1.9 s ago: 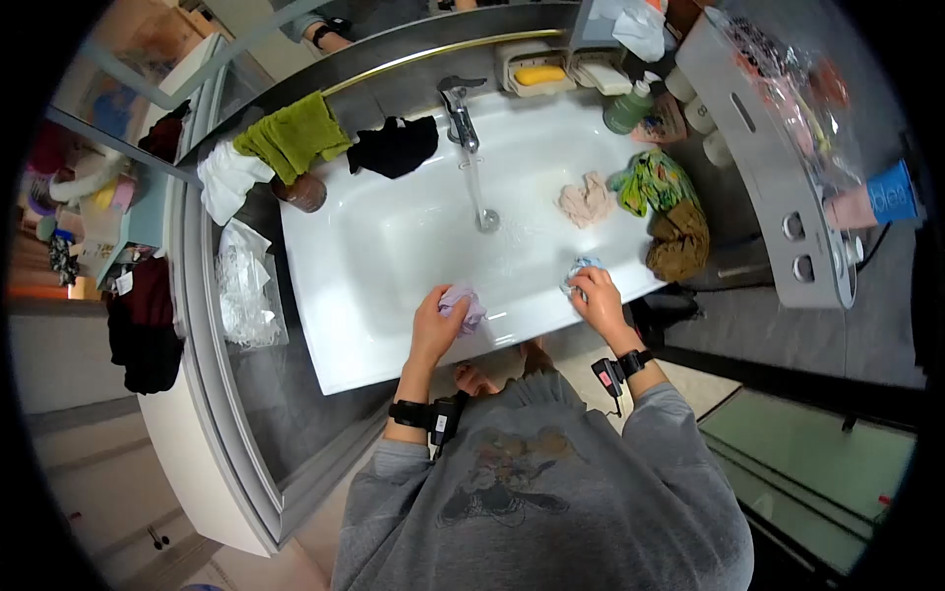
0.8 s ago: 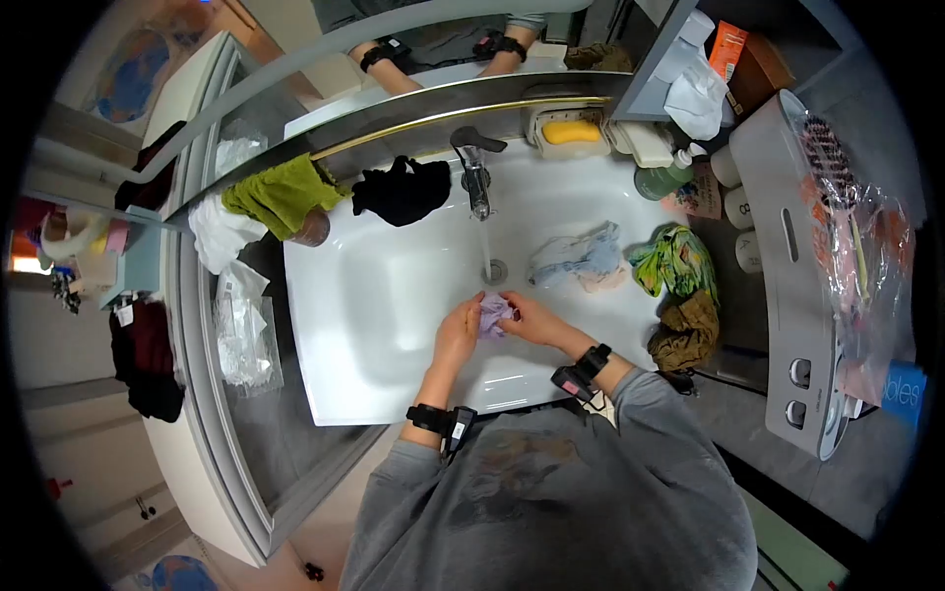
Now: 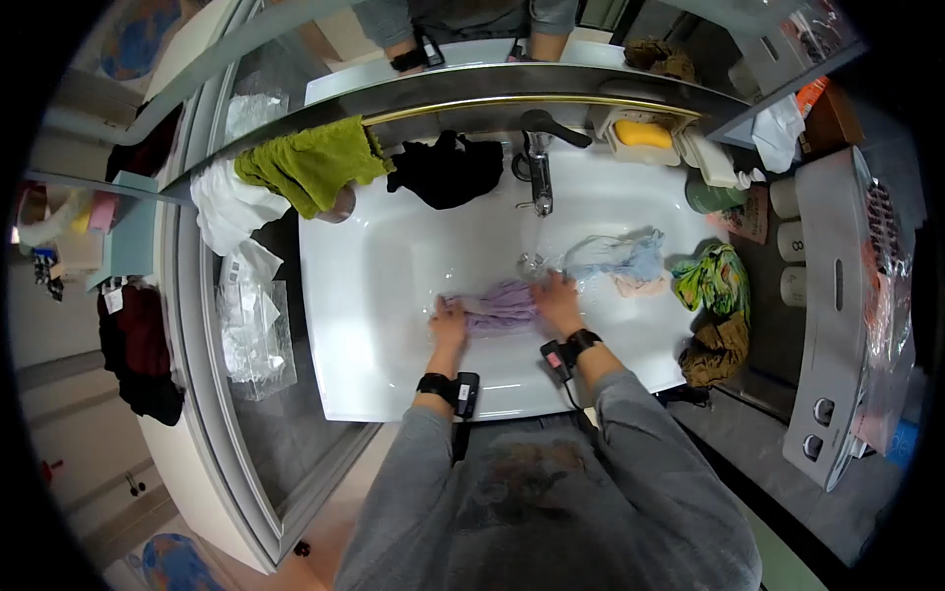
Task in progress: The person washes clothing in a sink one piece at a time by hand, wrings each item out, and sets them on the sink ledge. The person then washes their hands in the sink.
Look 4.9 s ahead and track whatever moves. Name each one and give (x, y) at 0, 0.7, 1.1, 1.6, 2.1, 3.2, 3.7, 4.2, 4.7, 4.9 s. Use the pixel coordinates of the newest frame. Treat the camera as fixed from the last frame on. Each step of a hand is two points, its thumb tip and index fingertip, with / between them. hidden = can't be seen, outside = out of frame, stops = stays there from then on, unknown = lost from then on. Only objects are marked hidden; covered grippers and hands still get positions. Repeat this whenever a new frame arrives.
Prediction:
lavender garment: (498, 307) (493, 336) (507, 301) (503, 331) (504, 315) (509, 309) (494, 304) (479, 303) (481, 334) (480, 310)
left hand: (463, 301)/(442, 292) (468, 294)/(482, 294) (465, 309)/(462, 310) (480, 328)/(477, 319) (458, 341)/(455, 331) (471, 314)/(473, 292) (471, 332)/(460, 287) (478, 292)/(461, 275) (486, 306)/(484, 299) (441, 285)/(443, 286)
right hand: (533, 284)/(548, 270) (476, 299)/(485, 297) (551, 288)/(551, 276) (530, 341)/(524, 339) (560, 335)/(560, 323) (546, 293)/(548, 276) (522, 319)/(523, 279) (462, 312)/(468, 292) (468, 300)/(472, 296) (502, 285)/(506, 273)

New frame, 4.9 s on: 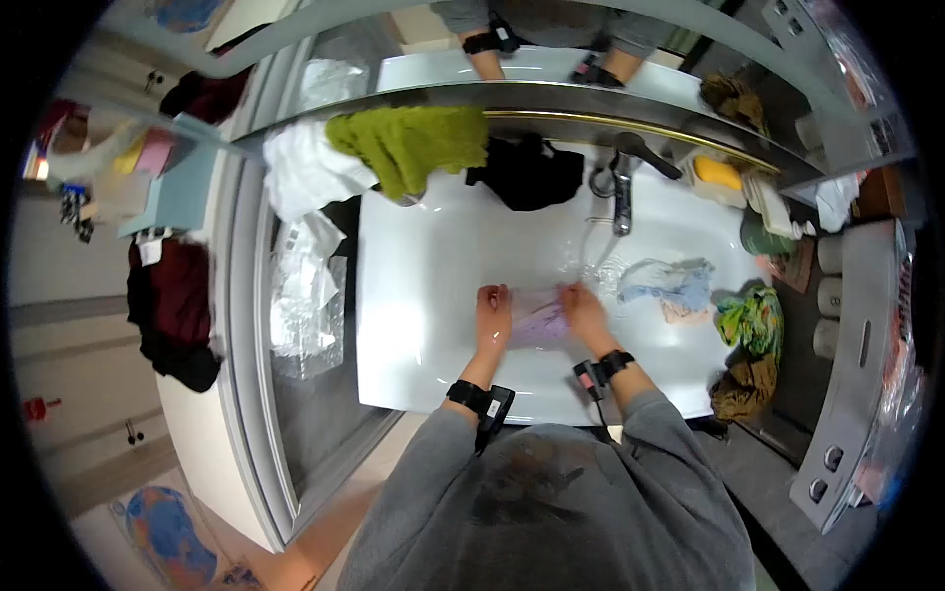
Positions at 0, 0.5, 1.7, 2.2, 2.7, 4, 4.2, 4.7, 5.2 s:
lavender garment: (536, 315) (538, 315) (537, 312) (537, 316) (527, 316) (540, 317) (539, 320) (564, 332) (554, 315)
left hand: (503, 284)/(503, 286) (513, 316)/(511, 297) (493, 289)/(498, 288) (519, 323)/(514, 300) (513, 283)/(515, 287) (518, 332)/(512, 291) (540, 338)/(545, 297) (559, 335)/(576, 320) (562, 299)/(547, 284)
right hand: (560, 293)/(565, 282) (561, 316)/(571, 283) (573, 292)/(575, 291) (565, 314)/(572, 284) (522, 311)/(528, 292) (564, 325)/(581, 291) (556, 333)/(554, 302) (572, 307)/(568, 317) (574, 295)/(550, 293)

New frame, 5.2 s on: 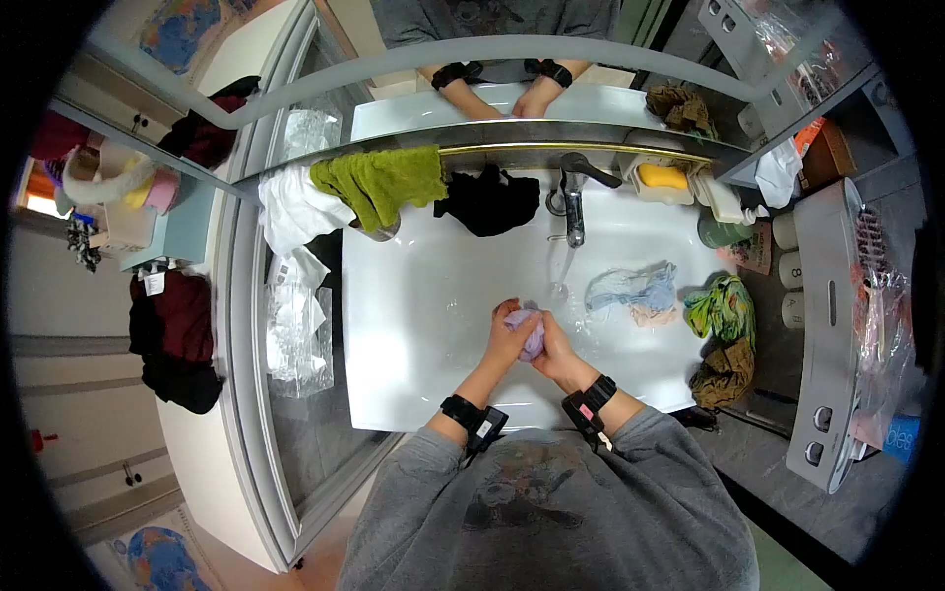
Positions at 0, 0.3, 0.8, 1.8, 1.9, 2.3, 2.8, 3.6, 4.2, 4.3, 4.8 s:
lavender garment: (527, 329) (522, 326) (508, 320) (511, 355) (511, 358) (479, 353) (371, 413) (378, 402) stops
light blue garment: (632, 287) (632, 287) (632, 287) (632, 287) (632, 287) (632, 287) (615, 286) (499, 316) (507, 356) (510, 354) (519, 338)
left hand: (530, 312)/(515, 300) (529, 311)/(516, 302) (516, 300)/(517, 307) (515, 327)/(525, 333) (505, 318)/(517, 322) (480, 354)/(465, 329) (379, 382)/(363, 362) (507, 318)/(489, 313) (489, 315)/(503, 318) (493, 321)/(505, 326) (467, 345)/(448, 329)
right hand: (541, 307)/(519, 307) (542, 299)/(514, 308) (533, 299)/(525, 304) (509, 344)/(510, 339) (512, 339)/(513, 333) (560, 311)/(563, 305) (581, 312)/(583, 297) (503, 325)/(513, 303) (494, 328)/(508, 331) (515, 322)/(521, 324) (572, 340)/(574, 325)

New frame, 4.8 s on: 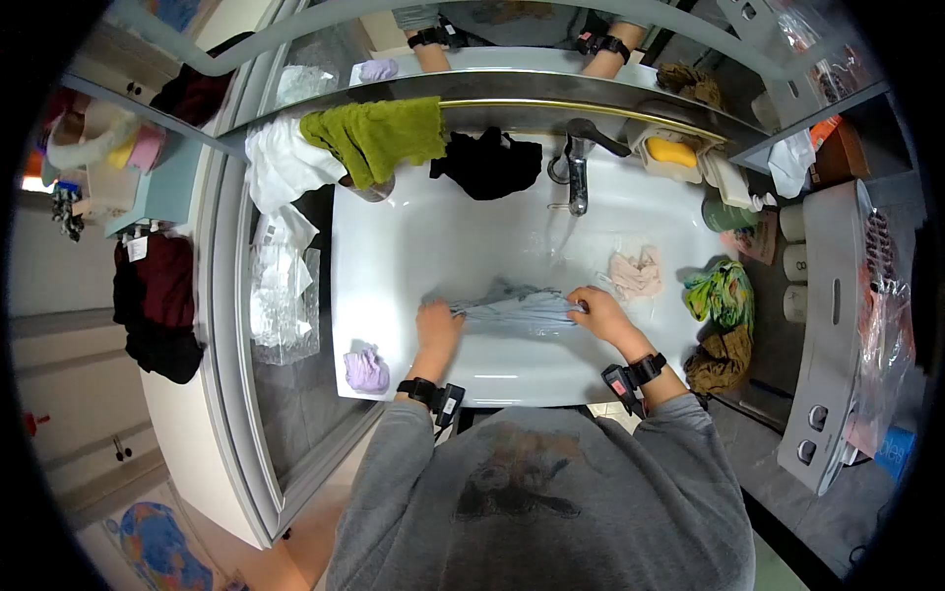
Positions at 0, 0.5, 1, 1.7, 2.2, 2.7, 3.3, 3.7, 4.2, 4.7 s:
light blue garment: (514, 307) (503, 301) (483, 312) (516, 310) (487, 275) (498, 283) (500, 297) (510, 286) (516, 291) (533, 300)
left hand: (460, 313)/(440, 295) (487, 311)/(503, 295) (437, 294)/(444, 279) (449, 351)/(460, 338) (499, 285)/(466, 283) (480, 271)/(493, 268) (496, 313)/(474, 277) (503, 315)/(481, 266) (506, 304)/(508, 270) (539, 316)/(548, 284)
right hand: (568, 313)/(571, 297) (512, 305)/(507, 284) (524, 316)/(533, 280) (589, 331)/(594, 331) (487, 292)/(498, 259) (481, 295)/(499, 299) (533, 304)/(529, 278) (535, 307)/(536, 272) (540, 308)/(549, 281) (538, 273)/(520, 277)

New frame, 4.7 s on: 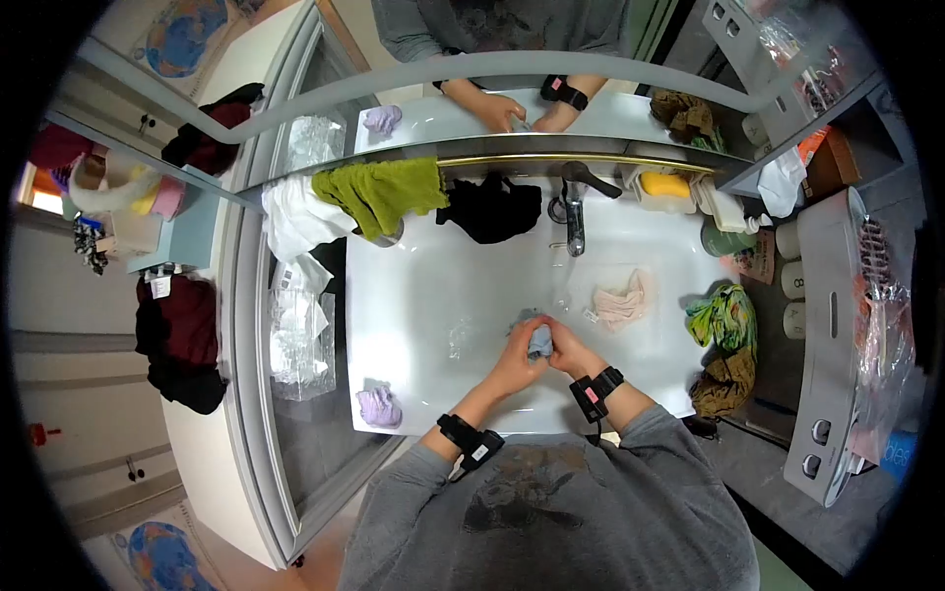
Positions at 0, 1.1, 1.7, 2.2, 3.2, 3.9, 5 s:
light blue garment: (537, 337) (498, 328) (489, 340) (481, 349) (368, 367) (376, 373) (376, 373)
pale pink garment: (620, 300) (620, 300) (620, 300) (620, 300) (620, 300) (561, 324) (541, 328)
left hand: (542, 352)/(550, 322) (513, 313)/(509, 315) (503, 325)/(513, 331) (460, 322)/(472, 332) (405, 369)/(382, 359) (543, 306)/(557, 306) (541, 343)/(527, 307)
right hand: (542, 310)/(525, 315) (516, 306)/(509, 307) (496, 348)/(501, 343) (478, 351)/(490, 334) (471, 340)/(482, 331) (558, 330)/(561, 323) (543, 347)/(548, 310)

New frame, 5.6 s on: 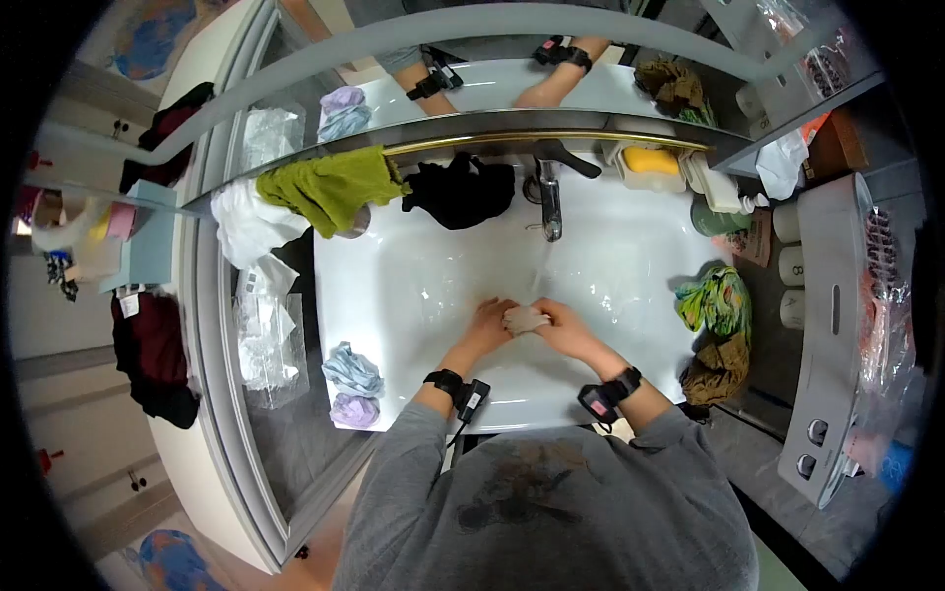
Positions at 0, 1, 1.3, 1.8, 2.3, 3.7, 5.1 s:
pale pink garment: (523, 318) (505, 327) (497, 323) (480, 332) (466, 339) (344, 341) (344, 341)
green patterned garment: (715, 300) (715, 300) (715, 300) (715, 300) (715, 300) (713, 290) (544, 315)
left hand: (511, 333)/(515, 302) (510, 314)/(499, 304) (513, 311)/(506, 308) (478, 306)/(490, 310) (452, 310)/(451, 309) (592, 324)/(589, 310) (481, 331)/(470, 300)
right hand: (545, 321)/(536, 307) (513, 307)/(490, 320) (505, 302)/(491, 305) (487, 326)/(493, 324) (468, 322)/(473, 322) (716, 311)/(724, 300) (596, 312)/(598, 314)

